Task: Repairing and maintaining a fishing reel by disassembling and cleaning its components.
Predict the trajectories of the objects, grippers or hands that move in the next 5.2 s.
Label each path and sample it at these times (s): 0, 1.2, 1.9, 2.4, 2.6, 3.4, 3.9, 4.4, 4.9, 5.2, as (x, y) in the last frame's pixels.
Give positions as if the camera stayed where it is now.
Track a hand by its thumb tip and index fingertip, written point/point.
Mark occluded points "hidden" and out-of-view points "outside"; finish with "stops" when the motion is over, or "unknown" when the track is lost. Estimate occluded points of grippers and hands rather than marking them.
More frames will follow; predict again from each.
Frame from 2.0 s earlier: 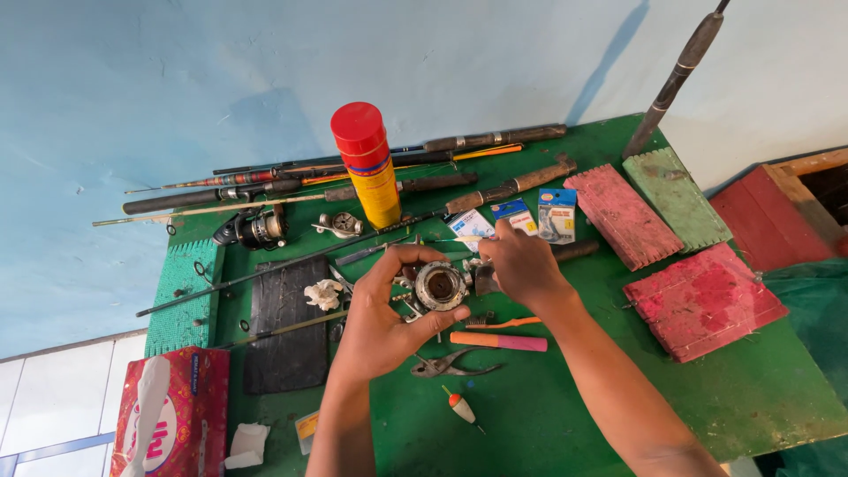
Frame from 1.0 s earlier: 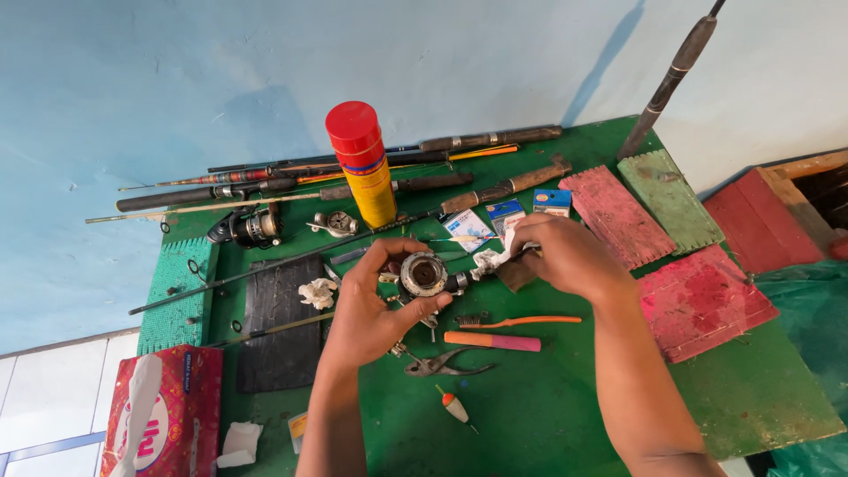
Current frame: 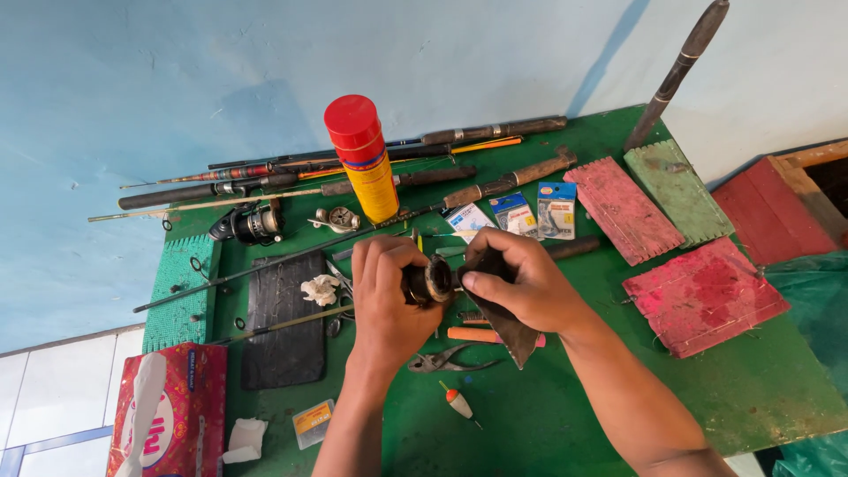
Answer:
metal fishing reel spool: (429, 281) (439, 293) (451, 268) (465, 280) (452, 272) (458, 273) (456, 277) (448, 287) (457, 278) (461, 275)
dark sandpaper piece: (506, 311) (490, 278) (513, 300) (529, 287) (519, 274) (507, 280) (498, 273) (480, 283) (495, 297) (501, 301)
left hand: (433, 266)/(421, 266) (451, 284)/(444, 272) (468, 268)/(437, 254) (474, 289)/(468, 255) (460, 272)/(447, 245) (434, 282)/(455, 257) (450, 271)/(453, 263) (442, 282)/(442, 273) (441, 273)/(451, 259) (440, 274)/(454, 255)
right hand: (469, 283)/(467, 274) (463, 275)/(468, 277) (472, 260)/(468, 247) (493, 259)/(484, 239) (495, 265)/(487, 255) (474, 261)/(479, 255) (476, 257)/(474, 267) (465, 272)/(466, 277) (466, 271)/(475, 268) (467, 276)/(467, 276)

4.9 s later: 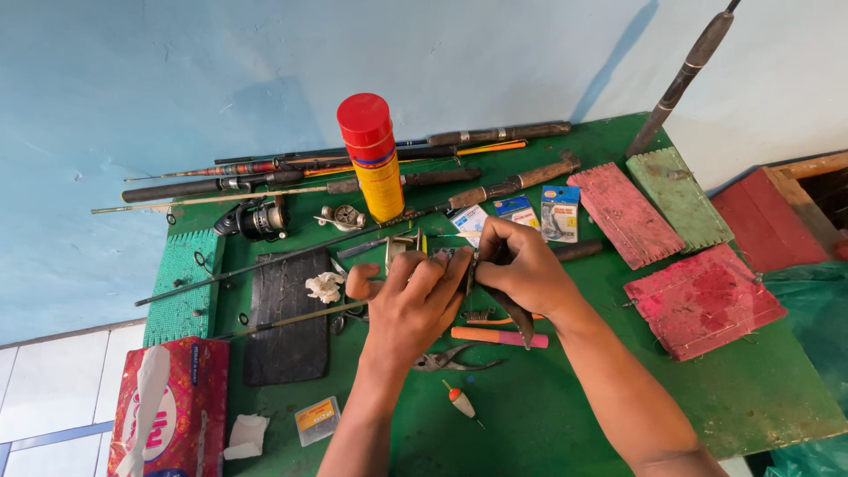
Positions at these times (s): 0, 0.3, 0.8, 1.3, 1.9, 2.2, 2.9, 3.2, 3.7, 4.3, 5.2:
metal fishing reel spool: (468, 274) (472, 272) (462, 271) (447, 283) (465, 277) (474, 272) (465, 270) (445, 277) (452, 280) (469, 272) (446, 266)
dark sandpaper piece: (505, 294) (509, 299) (499, 272) (486, 285) (504, 277) (509, 295) (500, 266) (467, 288) (489, 280) (502, 303) (540, 287)
left hand: (451, 270)/(463, 256) (451, 271)/(466, 251) (449, 267)/(460, 247) (456, 289)/(450, 267) (457, 272)/(466, 257) (454, 276)/(470, 256) (452, 263)/(462, 250) (453, 278)/(448, 259) (448, 281)/(452, 261) (440, 271)/(475, 257) (472, 278)/(421, 256)
right hand: (473, 270)/(482, 266) (474, 274)/(474, 274) (472, 261)/(481, 255) (466, 263)/(470, 281) (477, 267)/(484, 262) (476, 271)/(480, 266) (475, 259)/(482, 255) (464, 258)/(467, 283) (474, 263)/(477, 274) (470, 274)/(472, 274) (517, 253)/(515, 242)

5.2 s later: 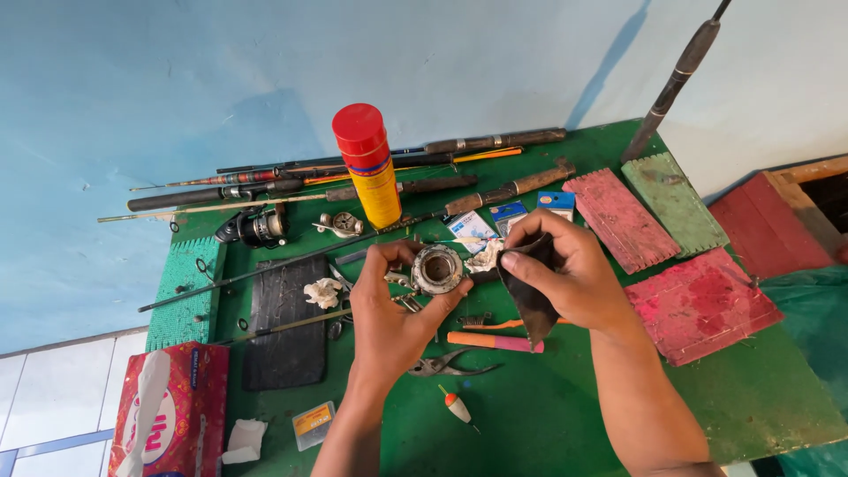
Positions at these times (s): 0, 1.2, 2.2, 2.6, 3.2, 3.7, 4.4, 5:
metal fishing reel spool: (437, 269) (457, 272) (456, 273) (464, 274) (461, 306) (456, 285) (470, 269) (458, 268)
dark sandpaper piece: (530, 289) (547, 286) (504, 271) (503, 272) (495, 275) (489, 277) (505, 294) (494, 297)
left hand: (463, 280)/(413, 259) (468, 286)/(449, 250) (451, 281)/(452, 253) (455, 281)/(462, 257) (471, 326)/(475, 288) (459, 303)/(462, 262) (458, 269)/(477, 259) (429, 247)/(444, 227)
right hand: (507, 256)/(505, 245) (547, 235)/(475, 214) (479, 263)/(480, 254) (483, 261)/(491, 258) (473, 279)/(480, 288) (478, 270)/(480, 268) (466, 266)/(471, 266) (458, 268)/(463, 270)

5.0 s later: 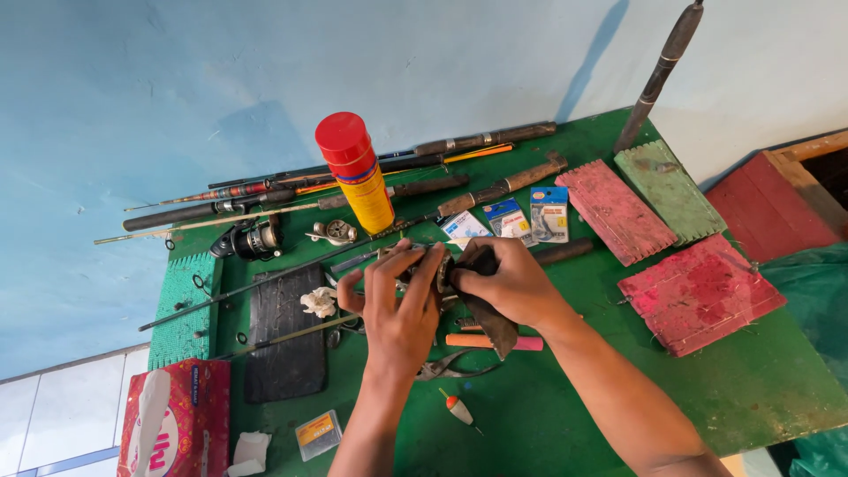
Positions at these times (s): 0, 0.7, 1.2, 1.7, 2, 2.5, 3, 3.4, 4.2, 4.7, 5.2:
metal fishing reel spool: (444, 276) (450, 279) (430, 295) (431, 276) (444, 273) (451, 280) (440, 284) (446, 274) (455, 275) (447, 292) (459, 279)
dark sandpaper piece: (486, 299) (514, 281) (517, 307) (508, 299) (504, 290) (495, 283) (483, 279) (495, 291) (494, 269) (475, 289) (503, 297)
left hand: (414, 255)/(427, 235) (460, 281)/(444, 249) (467, 286)/(441, 260) (439, 302)/(432, 255) (454, 285)/(434, 259) (458, 284)/(446, 261) (453, 293)/(447, 255) (449, 277)/(440, 258) (453, 279)/(449, 258) (443, 302)/(454, 268) (449, 270)/(453, 275)
right hand: (449, 272)/(455, 274) (484, 259)/(491, 259) (487, 277)/(486, 260) (479, 273)/(479, 258) (476, 269)/(476, 255) (464, 266)/(473, 264) (457, 262)/(455, 269) (458, 272)/(467, 264) (473, 254)/(481, 258) (466, 270)/(471, 281) (464, 273)/(480, 271)

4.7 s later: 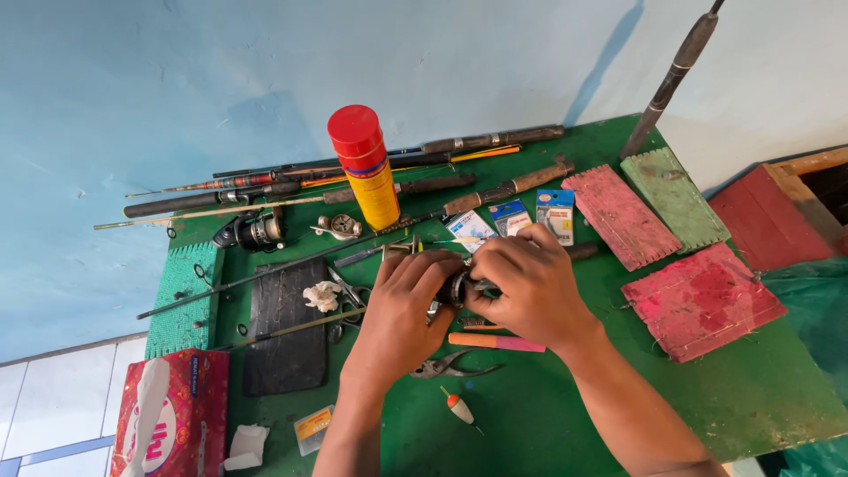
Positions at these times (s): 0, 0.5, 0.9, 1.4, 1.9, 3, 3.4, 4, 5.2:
metal fishing reel spool: (454, 289) (469, 276) (469, 279) (467, 286) (444, 274) (456, 283) (463, 277) (454, 285) (438, 298)
dark sandpaper piece: (484, 286) (510, 296) (513, 306) (500, 283) (522, 291) (503, 306) (503, 303) (502, 274) (483, 291)
left hand: (449, 299)/(463, 265) (459, 266)/(463, 272) (456, 263)/(457, 284) (469, 298)/(463, 283) (459, 281)/(426, 269) (439, 270)/(447, 286) (450, 269)/(459, 280) (458, 292)/(451, 276) (455, 316)/(444, 276)
right hand: (475, 267)/(481, 278) (471, 271)/(487, 269) (476, 286)/(480, 285) (489, 268)/(493, 275) (500, 268)/(499, 263) (460, 286)/(466, 284) (467, 278)/(469, 274) (480, 264)/(486, 269) (456, 277)/(471, 281)

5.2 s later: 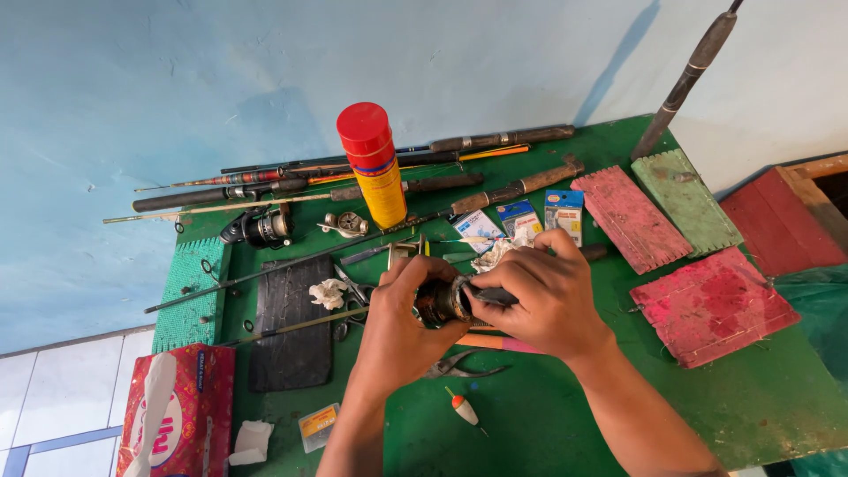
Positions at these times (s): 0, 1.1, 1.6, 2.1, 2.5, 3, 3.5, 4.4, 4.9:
metal fishing reel spool: (447, 301) (464, 277) (465, 283) (471, 286) (474, 284) (460, 281) (475, 291) (447, 285) (449, 293)
dark sandpaper piece: (493, 295) (507, 300) (509, 309) (510, 315) (515, 295) (505, 280) (514, 311) (492, 279) (475, 298)
left hand: (463, 320)/(453, 279) (448, 264)/(458, 277) (447, 282)/(460, 295) (460, 275)/(466, 296) (459, 275)/(462, 298) (442, 279)/(445, 291) (463, 291)/(459, 305) (457, 280)/(444, 281) (461, 296)/(436, 287)
right hand: (466, 280)/(481, 285) (468, 275)/(469, 280) (457, 284)/(462, 293) (465, 297)/(467, 292) (486, 276)/(504, 284) (478, 285)/(485, 285) (478, 293)/(518, 288) (477, 259)/(489, 276) (467, 277)/(484, 300)

